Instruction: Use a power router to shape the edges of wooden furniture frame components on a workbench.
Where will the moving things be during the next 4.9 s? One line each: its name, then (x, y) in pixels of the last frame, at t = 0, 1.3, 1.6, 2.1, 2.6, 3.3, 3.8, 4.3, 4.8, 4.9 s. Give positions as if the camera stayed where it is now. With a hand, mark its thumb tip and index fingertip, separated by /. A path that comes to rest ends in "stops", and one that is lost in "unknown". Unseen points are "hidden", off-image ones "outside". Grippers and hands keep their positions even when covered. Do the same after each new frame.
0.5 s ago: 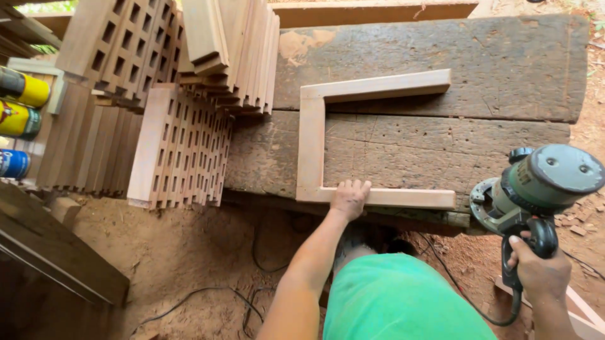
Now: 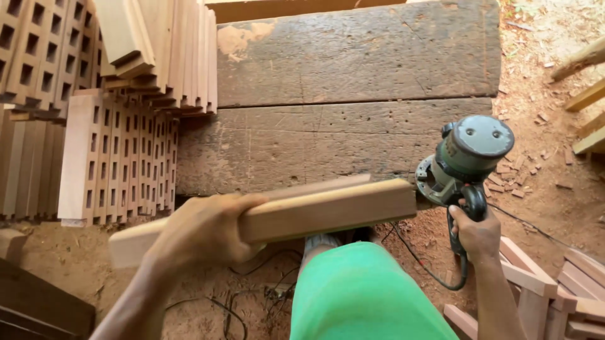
U-shaped wooden frame: (269, 217) (312, 203) (315, 201) (305, 193) (297, 193) (300, 190) (299, 188) (300, 191) stops
green power router: (467, 162) (460, 165) (459, 159) (462, 191) (425, 171) (421, 164) stops
left hand: (249, 240)/(272, 209) (343, 214)/(348, 186) (357, 201)/(357, 189) (369, 177)/(349, 181) (367, 177)/(347, 182) (354, 170)/(352, 175) (352, 169)/(350, 173) (350, 168)/(351, 174) stops
right hand: (455, 210)/(460, 206) (442, 214)/(453, 207) (447, 209)/(457, 201) (444, 261)/(453, 246) (419, 236)/(425, 225) (414, 224)/(421, 218) (415, 224)/(422, 218) (416, 223)/(422, 217) (413, 221)/(420, 215) (412, 220)/(419, 215)

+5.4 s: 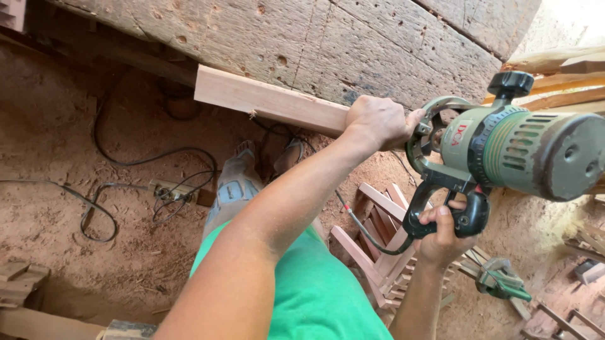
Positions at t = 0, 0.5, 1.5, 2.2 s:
U-shaped wooden frame: (301, 110) (302, 97) (334, 116) (335, 114)
green power router: (501, 151) (497, 162) (460, 160) (458, 147)
left hand: (422, 113)/(389, 123) (435, 101)/(392, 110) (294, 96)/(307, 74) (255, 86)/(279, 6)
right hand: (447, 204)/(457, 201) (439, 214)/(448, 211) (429, 202)/(430, 201) (432, 184)/(431, 177)

